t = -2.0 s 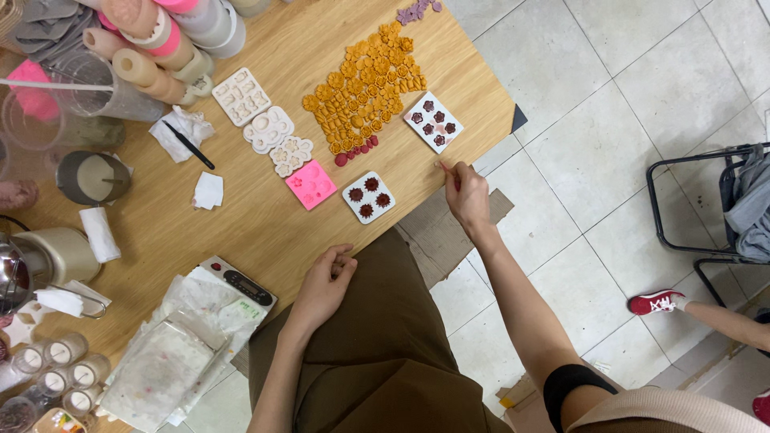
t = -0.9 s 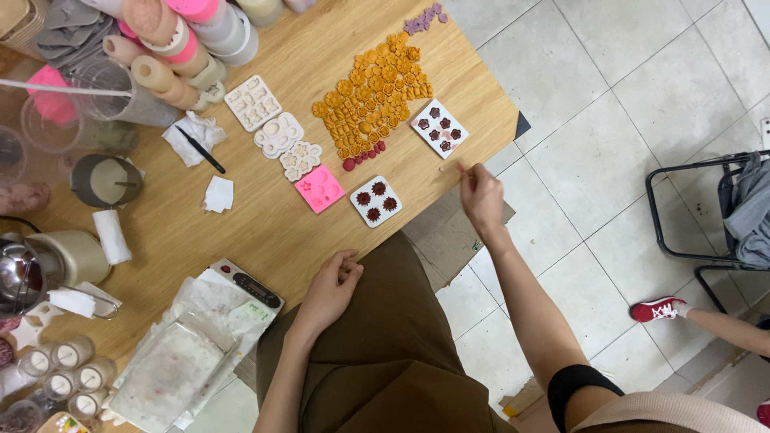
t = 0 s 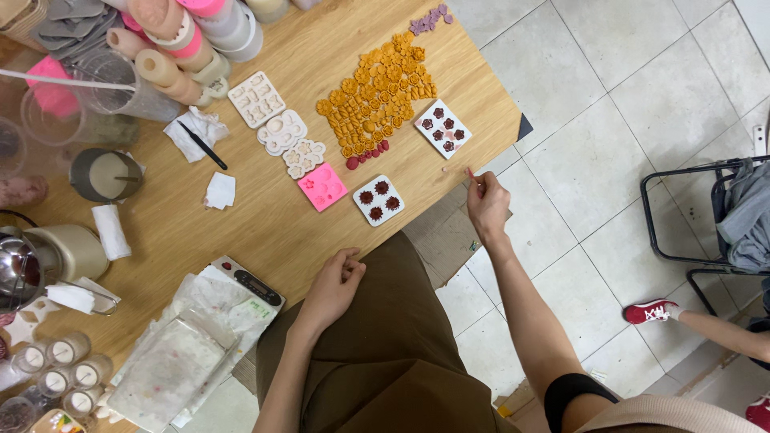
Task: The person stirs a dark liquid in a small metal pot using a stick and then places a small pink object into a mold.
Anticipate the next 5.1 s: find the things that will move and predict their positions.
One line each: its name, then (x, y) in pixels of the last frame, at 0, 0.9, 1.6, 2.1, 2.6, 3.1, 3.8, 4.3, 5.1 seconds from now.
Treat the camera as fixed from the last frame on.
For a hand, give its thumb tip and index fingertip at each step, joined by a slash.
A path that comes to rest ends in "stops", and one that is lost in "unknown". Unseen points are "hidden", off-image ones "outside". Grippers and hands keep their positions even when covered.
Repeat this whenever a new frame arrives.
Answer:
small pink spatula: (473, 177) (462, 177) (463, 171) (448, 177) (445, 189) (433, 173) (450, 168) (442, 183) (428, 185)
left hand: (363, 266)/(358, 252) (364, 267)/(359, 252) (365, 269)/(358, 255) (373, 273)/(365, 258) (380, 274)/(373, 259) (374, 272)/(368, 256) (432, 241)/(403, 199) (439, 226)/(411, 181) (427, 228)/(412, 170)
right hand: (475, 181)/(477, 187) (465, 180)/(467, 188) (464, 172)/(468, 179) (450, 179)/(452, 178) (449, 187)/(449, 189) (437, 177)/(438, 173) (453, 171)/(447, 163) (448, 190)/(447, 181) (432, 186)/(432, 180)

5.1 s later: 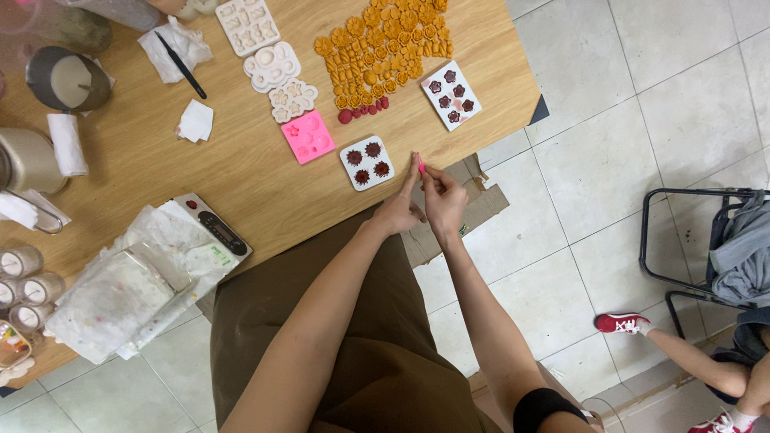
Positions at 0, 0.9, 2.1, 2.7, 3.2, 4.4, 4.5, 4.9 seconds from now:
small pink spatula: (423, 171) (275, 151) outside outside outside outside outside outside
left hand: (414, 217)/(409, 152) (308, 214)/(232, 139) outside outside outside outside outside outside
right hand: (427, 173)/(429, 167) (283, 163)/(282, 151) outside outside outside outside outside outside

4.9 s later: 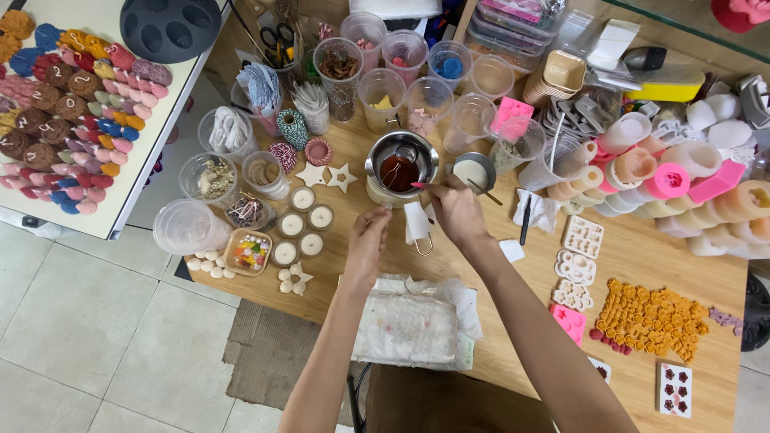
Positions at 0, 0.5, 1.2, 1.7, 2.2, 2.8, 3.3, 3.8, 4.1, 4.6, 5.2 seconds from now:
small pink spatula: (422, 185) (426, 192) (430, 193) (453, 198) (494, 248) (584, 375) (646, 391) (636, 365) (632, 363) stops
small metal pot with paper-wrapped handle: (401, 165) (401, 165) (399, 168) (399, 169) (416, 148) stops
left hand: (389, 217)/(384, 210) (413, 229)/(384, 210) (408, 228)/(383, 208) (407, 229)/(384, 208) (388, 211)/(373, 204) (443, 264)/(415, 244) (568, 360)/(565, 323) (542, 366)/(542, 344) (536, 367)/(535, 348) stops
right hand: (434, 195)/(424, 185) (442, 205)/(431, 193) (448, 206)/(435, 194) (469, 208)/(465, 200) (513, 267)/(505, 251) (591, 396)/(581, 379) (655, 406)/(650, 397) (643, 373)/(642, 367) (642, 371)/(640, 365) stops

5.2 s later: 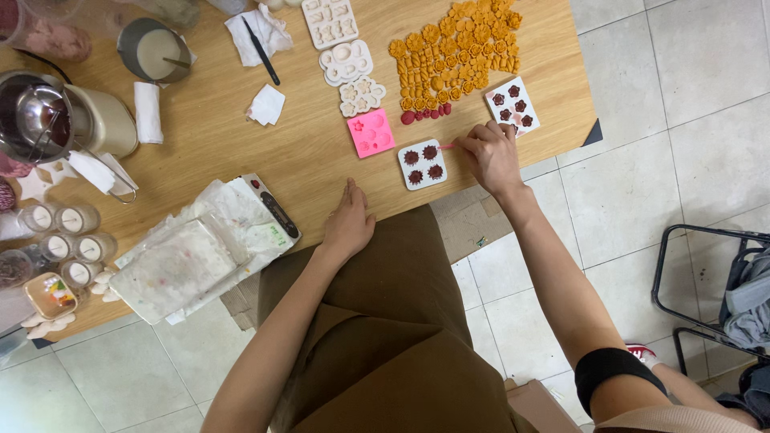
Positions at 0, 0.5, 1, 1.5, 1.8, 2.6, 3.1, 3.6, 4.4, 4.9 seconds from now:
small pink spatula: (450, 147) (451, 148) (447, 153) (447, 157) (444, 161) (448, 169) (417, 185) (71, 130) (61, 167) (61, 165)
left hand: (371, 216)/(361, 202) (371, 215)/(361, 201) (371, 217)/(361, 202) (371, 217)/(362, 202) (372, 217)/(361, 200) (373, 219)/(360, 197) (377, 215)/(366, 186) (384, 234)/(372, 204) (337, 251)/(322, 226) (340, 255)/(324, 231)
right hand: (463, 149)/(459, 142) (464, 150)/(459, 144) (460, 154)/(456, 149) (459, 160)/(456, 155) (457, 164)/(453, 159) (457, 174)/(452, 168) (412, 193)/(408, 200) (86, 130)/(70, 120) (85, 164)/(64, 166) (90, 162)/(65, 167)

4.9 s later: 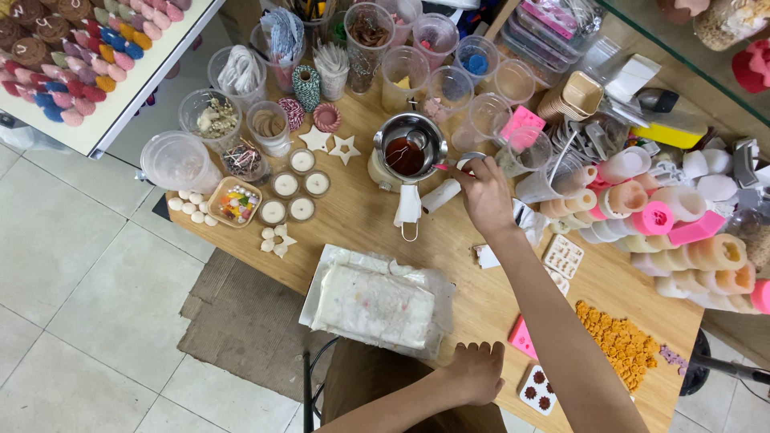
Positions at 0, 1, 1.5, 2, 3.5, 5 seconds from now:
small pink spatula: (446, 167) (586, 215) (632, 263) (636, 340) (671, 349) (418, 173)
small folded white tissue: (486, 256) (486, 256) (486, 256) (486, 256) (493, 269) (464, 273)
left hand: (499, 384)/(491, 351) (497, 392)/(490, 362) (502, 374)/(494, 346) (508, 254)/(508, 233) (492, 271)/(485, 245) (409, 198)/(410, 183)
right hand: (462, 184)/(450, 171) (611, 198)/(540, 200) (653, 246)/(589, 238) (667, 347)/(600, 308) (659, 350)/(634, 328) (420, 166)/(428, 180)

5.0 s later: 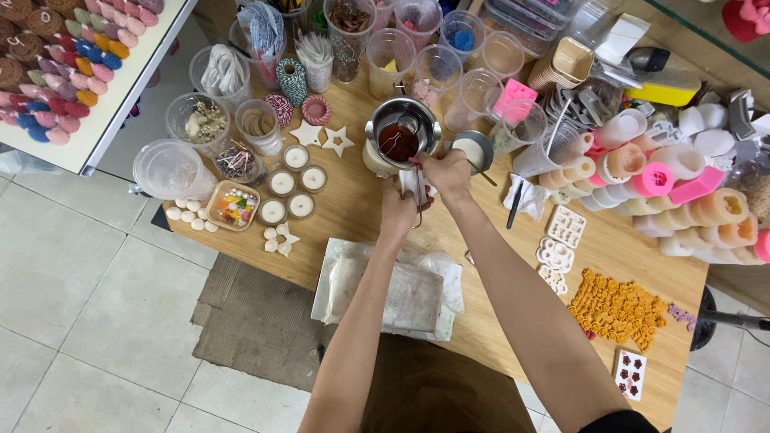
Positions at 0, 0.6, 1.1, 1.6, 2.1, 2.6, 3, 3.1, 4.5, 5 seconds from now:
small pink spatula: (416, 162) (422, 164) (431, 159) (410, 167) (414, 152) (427, 143) (428, 148) (426, 142) (435, 138) (422, 142)
right hand: (419, 155)/(427, 169) (433, 159)/(436, 169) (444, 162)/(445, 168) (414, 174)/(422, 172) (427, 159)/(427, 156) (439, 151)/(430, 146) (436, 154)/(432, 151) (436, 149)/(433, 145) (447, 142)/(446, 143) (435, 149)/(426, 141)

